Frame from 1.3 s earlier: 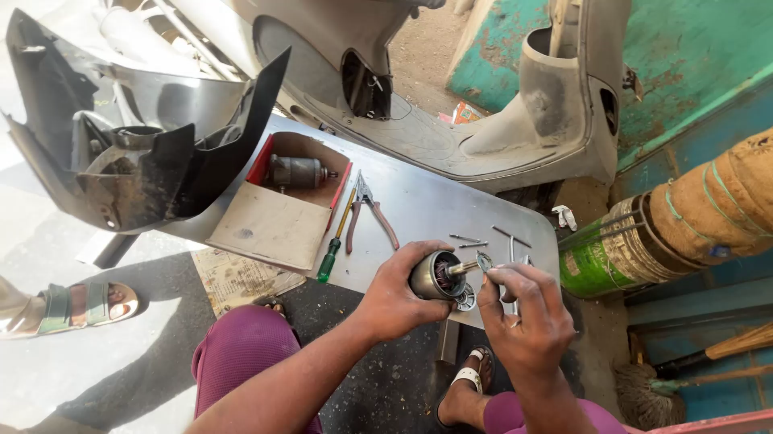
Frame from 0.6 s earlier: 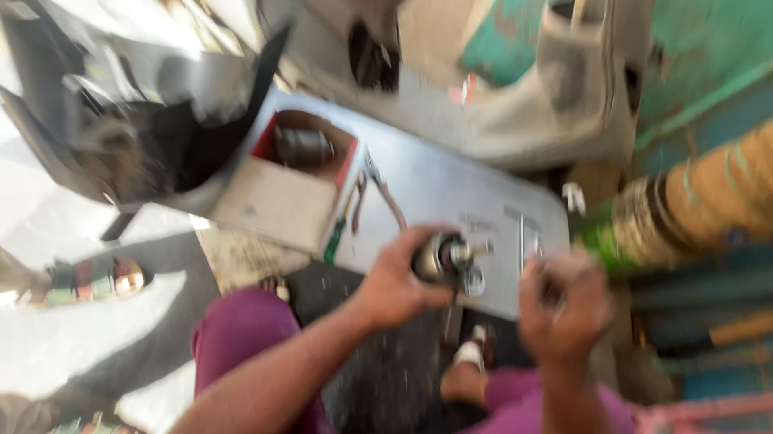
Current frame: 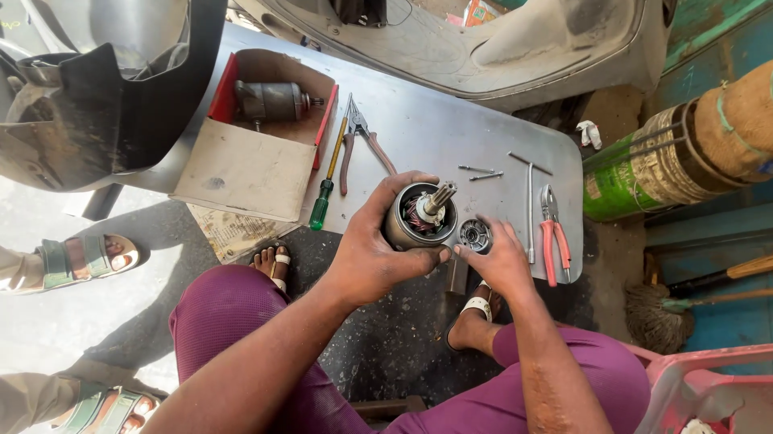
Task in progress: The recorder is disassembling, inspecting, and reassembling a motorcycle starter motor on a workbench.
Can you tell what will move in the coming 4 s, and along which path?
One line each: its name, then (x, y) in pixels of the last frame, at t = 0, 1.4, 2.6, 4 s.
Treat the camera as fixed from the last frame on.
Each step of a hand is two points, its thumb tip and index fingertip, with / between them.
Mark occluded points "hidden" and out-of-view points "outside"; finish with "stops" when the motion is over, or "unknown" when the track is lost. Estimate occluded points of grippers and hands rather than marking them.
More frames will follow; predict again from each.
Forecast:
starter motor body with splined shaft: (422, 216) (440, 241) (440, 245) (410, 212)
round silver motor end cap: (476, 234) (525, 243) hidden (447, 207)
small green-handled screwdriver: hidden (482, 296) hidden (503, 273)
left hand: (441, 259)/(431, 179) (450, 283)/(453, 204) (449, 284)/(450, 206) (430, 248)/(412, 172)
right hand: (457, 250)/(486, 211) (537, 253)/(532, 221) (458, 273)/(481, 216) (488, 212)/(488, 208)

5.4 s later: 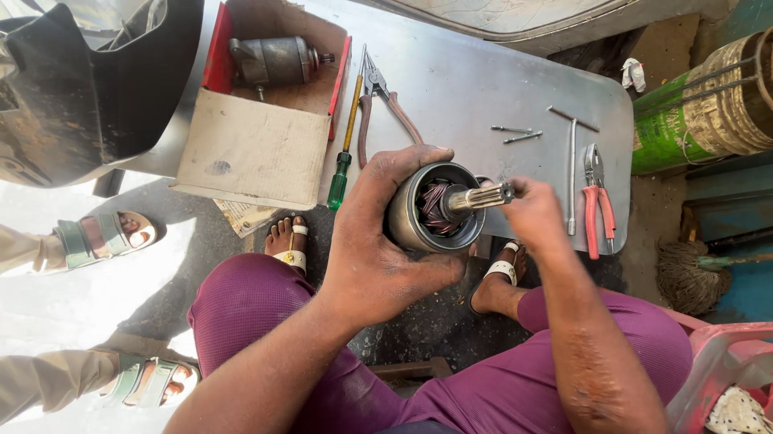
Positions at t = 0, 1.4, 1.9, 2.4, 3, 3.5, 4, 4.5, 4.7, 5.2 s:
starter motor body with splined shaft: (436, 209) (448, 218) (450, 220) (451, 222) (450, 221) (446, 220) (434, 194) (423, 205) (432, 209) (448, 229)
round silver motor end cap: (471, 183) (471, 183) (471, 183) (471, 183) (471, 183) (471, 183) (485, 189) (553, 199) (574, 224) (574, 252)
small green-handled screwdriver: hidden hidden hidden (551, 219) (556, 220) (547, 236) (537, 255) (526, 277) (545, 291) (535, 302)
left hand: (452, 260)/(434, 163) (461, 264)/(454, 165) (459, 267)/(456, 167) (463, 268)/(460, 171) (460, 266)/(456, 171) (463, 268)/(453, 169) (467, 241)/(434, 150) (385, 172)/(427, 148) (393, 175)/(438, 156) (422, 208)/(462, 174)
right hand: (490, 190)/(494, 197) (469, 193)/(474, 179) (468, 194)/(475, 183) (467, 190)/(476, 183) (483, 200)/(472, 184) (481, 202)/(500, 160) (470, 213)/(495, 170) (543, 232)/(566, 167) (573, 259)/(606, 180) (547, 290)/(583, 197)

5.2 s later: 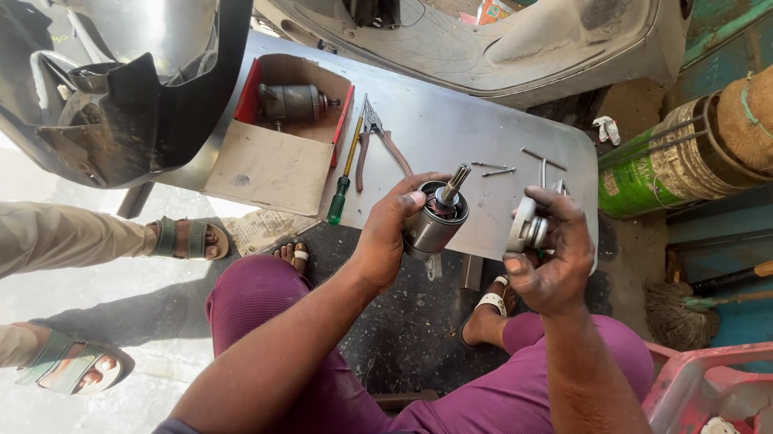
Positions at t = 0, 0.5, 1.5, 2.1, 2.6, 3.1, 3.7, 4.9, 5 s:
starter motor body with splined shaft: (435, 218) (437, 218) (453, 236) (455, 243) (453, 245) (446, 248) (445, 246) (425, 234) (428, 228)
round silver motor end cap: (527, 228) (520, 217) (503, 209) (514, 226) (485, 233) (477, 235) (475, 232) (451, 231) (451, 227)
small green-handled screwdriver: (506, 280) (498, 289) (518, 283) hidden hidden hidden (515, 283) (484, 286) (481, 286)
left hand: (415, 198)/(446, 179) (418, 199)/(447, 181) (444, 216)/(465, 202) (448, 233)/(476, 213) (441, 199)/(453, 235) (443, 202)/(461, 224) (441, 203)/(456, 226) (443, 237)/(453, 212) (437, 232)/(458, 199)
right hand: (509, 258)/(535, 193) (571, 204)/(512, 197) (527, 198)/(501, 192) (513, 254)/(513, 193) (492, 268)/(489, 200) (484, 264)/(480, 208) (483, 255)/(480, 206) (450, 269)/(462, 197) (474, 268)/(482, 194)

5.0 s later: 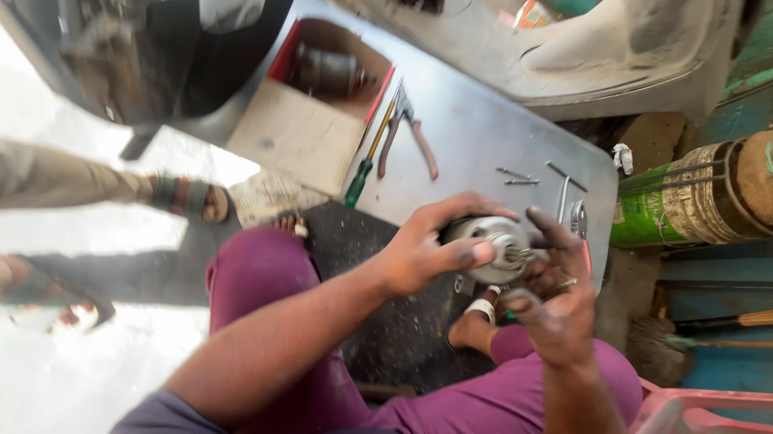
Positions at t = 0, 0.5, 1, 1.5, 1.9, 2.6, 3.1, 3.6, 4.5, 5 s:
starter motor body with splined shaft: (473, 245) (484, 250) (493, 224) (441, 178) (441, 169) (461, 175) (462, 179) (467, 181) (463, 201) (469, 219)
round silver motor end cap: (502, 250) (505, 279) (497, 252) (442, 176) (439, 165) (466, 168) (482, 176) (482, 170) (477, 179) (483, 196)
small green-handled screwdriver: (512, 312) (612, 325) (587, 287) (579, 253) (576, 241) (616, 210) stops
long steel bolt: (522, 182) (522, 182) (522, 182) (522, 182) (522, 182) (545, 163) (520, 190) (522, 179) hidden hidden
left hand: (488, 253)/(507, 219) (495, 311)/(521, 203) (495, 293)/(492, 175) (456, 190)/(436, 144) (441, 175)/(444, 150) (465, 183)/(454, 143) (479, 197)/(458, 152) (475, 184)/(466, 164) (467, 183)/(467, 173) (476, 201)/(474, 193)
right hand: (515, 295)/(530, 217) (542, 288)/(485, 221) (539, 255)/(508, 202) (551, 199)/(544, 197) (552, 204)/(567, 182) (560, 174)/(557, 163) (552, 202)/(535, 181) (525, 191)/(533, 169) (512, 209)/(503, 189) (502, 226)/(503, 205)

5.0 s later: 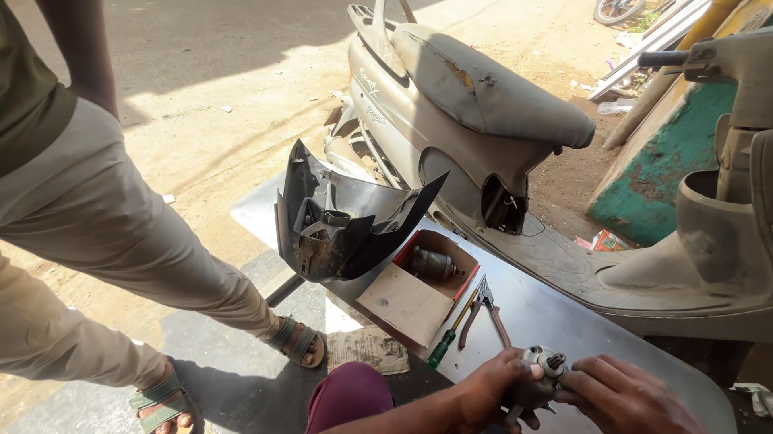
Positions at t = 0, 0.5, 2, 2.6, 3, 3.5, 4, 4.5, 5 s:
starter motor body with splined shaft: (533, 383) (541, 383) (530, 353) stops
long steel bolt: (594, 353) (594, 353) (594, 358) (572, 362) (561, 362) stops
left hand: (536, 364)/(540, 362) (544, 374)/(551, 375) (550, 397)/(535, 330) (549, 400)/(528, 325) (545, 398)/(526, 323) (539, 397)/(531, 323) stops
right hand: (569, 401)/(568, 379) (572, 420)/(575, 398) (608, 372)/(615, 366) (598, 386)/(605, 371) (569, 384)/(582, 376) (559, 381)/(567, 368) (562, 374)/(573, 370) (558, 377)/(570, 370) (554, 371)/(569, 370)

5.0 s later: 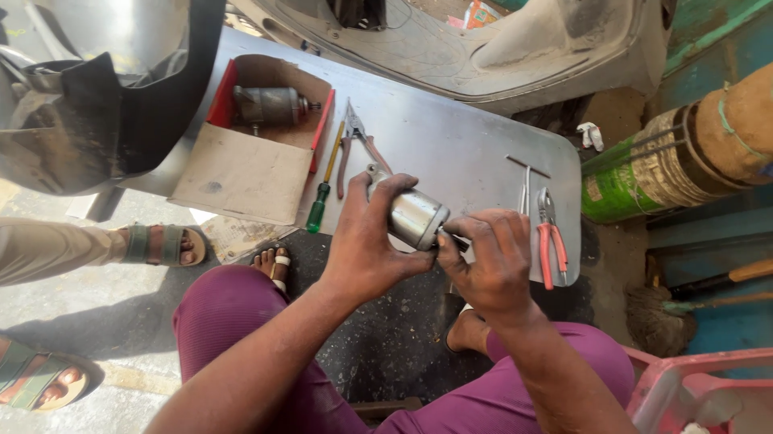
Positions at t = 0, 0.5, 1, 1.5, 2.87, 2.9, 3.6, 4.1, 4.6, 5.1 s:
starter motor body with splined shaft: (413, 218) (400, 205) (392, 194) (401, 196) (389, 200) (387, 198) (392, 184) (383, 177) (391, 178) (394, 180)
round silver motor end cap: (434, 228) (420, 213) (394, 186) (408, 186) (408, 192) (406, 191) (407, 174) (394, 165) (401, 167) (405, 172)
long steel bolt: (441, 233) (402, 204) (374, 177) (390, 174) (391, 179) (388, 177) (389, 163) (378, 154) (385, 157) (388, 160)
T-handle socket wrench: (527, 193) (527, 193) (530, 205) (597, 183) (585, 109) (588, 111) (525, 86) hidden (482, 128) (481, 122)
left hand: (425, 258)/(408, 176) (434, 246)/(398, 171) (400, 201)/(391, 171) (408, 206)/(400, 177) (409, 217)/(401, 174) (408, 215)/(400, 172) (403, 202)/(394, 165) (396, 181)/(389, 168) (404, 189)/(393, 166) (408, 191)/(395, 168)
right hand: (437, 233)/(453, 227) (561, 136)/(565, 140) (525, 177)/(548, 152) (716, 146)/(689, 131) (711, 28)/(694, 6) (712, 40)/(696, 19) (664, 45)/(635, 37) (526, 69)/(485, 51) (479, 109)/(469, 78) (472, 122)/(459, 90)

